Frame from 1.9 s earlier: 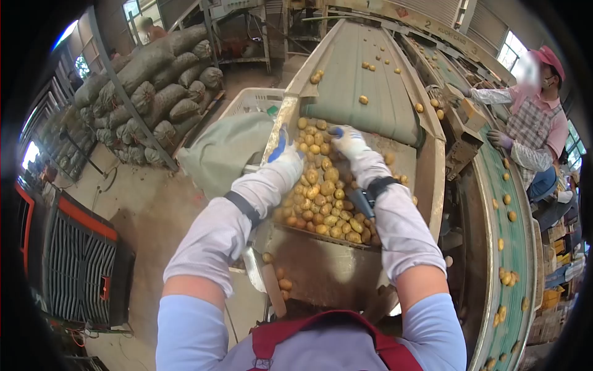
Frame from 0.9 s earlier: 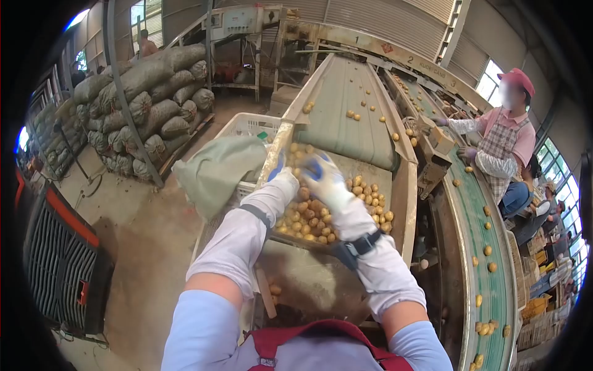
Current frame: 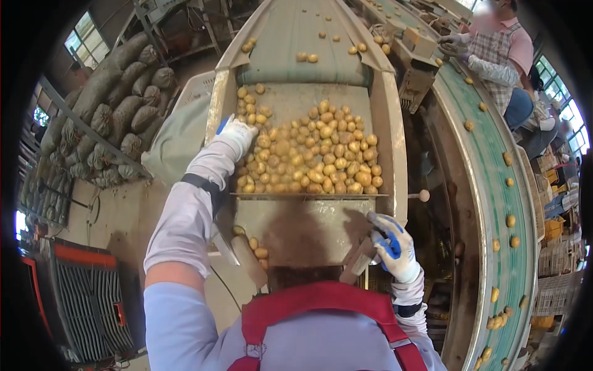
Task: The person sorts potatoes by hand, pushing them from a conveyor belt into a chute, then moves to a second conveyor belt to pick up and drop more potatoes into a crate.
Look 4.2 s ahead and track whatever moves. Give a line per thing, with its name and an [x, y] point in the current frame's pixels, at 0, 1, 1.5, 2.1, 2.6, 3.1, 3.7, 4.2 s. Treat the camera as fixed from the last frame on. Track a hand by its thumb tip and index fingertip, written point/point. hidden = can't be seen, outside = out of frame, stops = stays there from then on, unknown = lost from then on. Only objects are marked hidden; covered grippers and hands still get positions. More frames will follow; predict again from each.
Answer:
pile of small potatoes: [310, 156] [284, 144] [285, 139] [314, 143] [314, 143] [314, 143] [306, 145] [298, 149]
lever with round knob: [423, 196] [423, 196] [423, 196] [423, 196] [423, 196] [416, 205] [406, 226] [415, 231]
left hand: [243, 142]/[252, 134] [235, 164]/[232, 141] [237, 162]/[233, 143] [231, 168]/[230, 153] [229, 168]/[230, 153] [302, 163]/[311, 144] [366, 174]/[372, 162] [232, 163]/[236, 158]
right hand: [374, 245]/[374, 219] [288, 149]/[276, 134] [292, 139]/[285, 124] [365, 109]/[360, 94] [437, 164]/[440, 151] [415, 204]/[417, 195] [404, 225]/[405, 214] [403, 224]/[404, 218]

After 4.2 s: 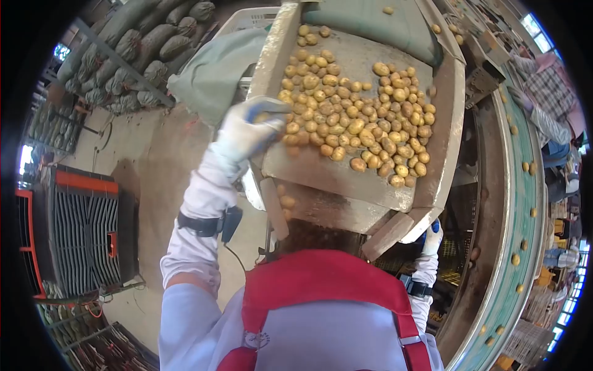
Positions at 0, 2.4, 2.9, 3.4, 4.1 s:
pile of small potatoes: [352, 116] [358, 116] [365, 115] [362, 121] [357, 122]
left hand: [280, 121]/[286, 115] [313, 161]/[316, 147] [328, 184]/[344, 156] [314, 164]/[326, 147] [306, 137]/[316, 124]
right hand: [425, 219]/[428, 212] [457, 174]/[448, 143] [359, 191]/[355, 161] [390, 177]/[386, 157] [403, 146]/[407, 132]

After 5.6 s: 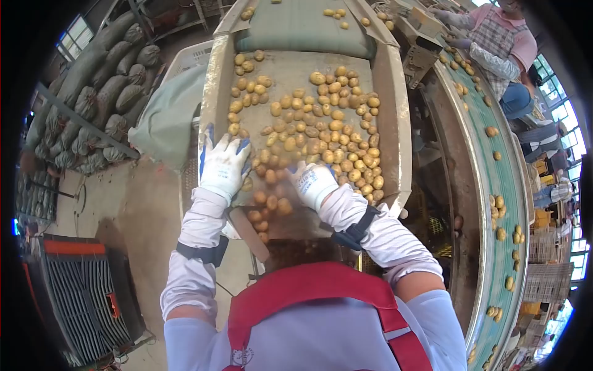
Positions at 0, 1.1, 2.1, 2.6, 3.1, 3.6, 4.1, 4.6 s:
pile of small potatoes: [313, 139] [317, 145] [318, 148] [313, 139] [291, 137] [299, 124] [299, 118] [312, 94]
left hand: [247, 163]/[248, 144] [272, 182]/[280, 149] [273, 183]/[280, 151] [287, 203]/[294, 174] [227, 118]/[223, 89] [242, 116]/[241, 102] [260, 98]/[268, 90] [302, 86]/[301, 61]
right hand: [297, 179]/[293, 172] [351, 116]/[349, 99] [311, 214]/[304, 182] [331, 167]/[333, 143] [293, 96]/[294, 78] [328, 99]/[325, 87] [322, 133]/[320, 112] [390, 71]/[369, 66]

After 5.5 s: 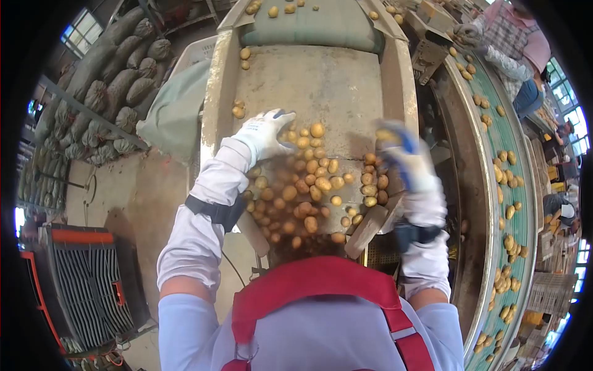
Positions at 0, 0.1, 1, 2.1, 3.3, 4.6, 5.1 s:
pile of small potatoes: [306, 190] [307, 186] [302, 198] [306, 215] stops
lever with round knob: hidden hidden hidden [435, 156] [389, 65] stops
yellow potato: [385, 136] [478, 132] hidden hidden hidden hidden hidden
left hand: [287, 150]/[291, 114] [290, 152]/[295, 113] [270, 199]/[281, 156] [231, 143]/[226, 117] [226, 119]/[208, 99] [228, 116]/[213, 97] [229, 114]/[219, 93]
right hand: [388, 147]/[385, 127] [475, 145]/[467, 122] [320, 164]/[318, 139] [426, 155]/[430, 146] [270, 189]/[259, 175] [522, 236]/[528, 234] [509, 266]/[513, 265]

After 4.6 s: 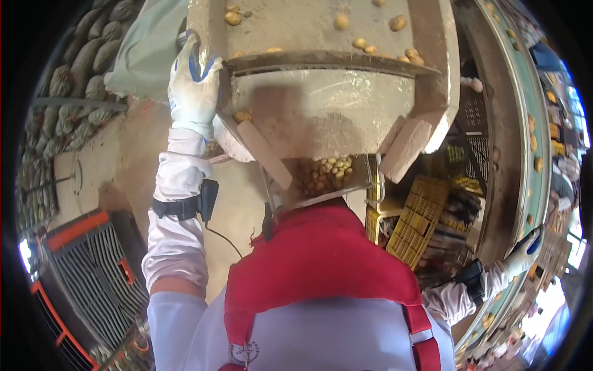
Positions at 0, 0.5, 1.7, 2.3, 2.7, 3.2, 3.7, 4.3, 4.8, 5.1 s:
handful of potatoes: hidden hidden [544, 239] [566, 154] [539, 114] [547, 110] [564, 152] [542, 145] [411, 73] hidden
left hand: [217, 60]/[193, 39] [219, 57]/[201, 32] [540, 173]/[545, 152] [543, 143]/[549, 127] [527, 121]/[531, 115] [540, 125]/[546, 115] [539, 112]/[544, 122] [535, 124]/[530, 125] [391, 56]/[392, 60] unknown
right hand: [534, 229]/[538, 227] [514, 245]/[516, 243] [521, 272]/[529, 254] [528, 228]/[531, 219] [530, 137]/[532, 122] [531, 162]/[535, 147] [540, 90]/[540, 70] [540, 153]/[545, 118] [554, 132]/[556, 105] [549, 119]/[550, 96]

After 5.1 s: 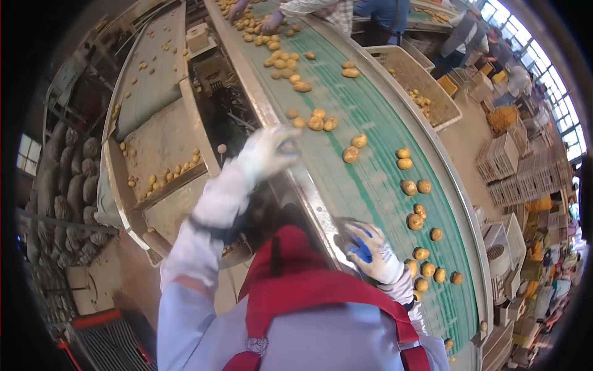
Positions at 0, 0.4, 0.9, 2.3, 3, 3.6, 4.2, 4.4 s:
handful of potatoes: [296, 119] [302, 129] [281, 105] [288, 120] [311, 115] [298, 111] [319, 130] [315, 141]
yellow potato: hidden hidden [308, 33] [308, 33] [308, 33] [308, 33] [389, 112] [376, 111]
left hand: [293, 159]/[296, 134] [299, 138]/[302, 126] [271, 103]/[287, 101] [280, 106]/[294, 106] [314, 130]/[314, 114] [301, 121]/[306, 110] [330, 136]/[334, 135] [314, 131]/[329, 131]
right hand: [349, 255]/[348, 227] [347, 231]/[346, 203] [311, 104]/[308, 92] [311, 118]/[308, 107] [334, 134]/[336, 126] [313, 128]/[312, 114] [386, 125]/[389, 120] [372, 127]/[373, 119]

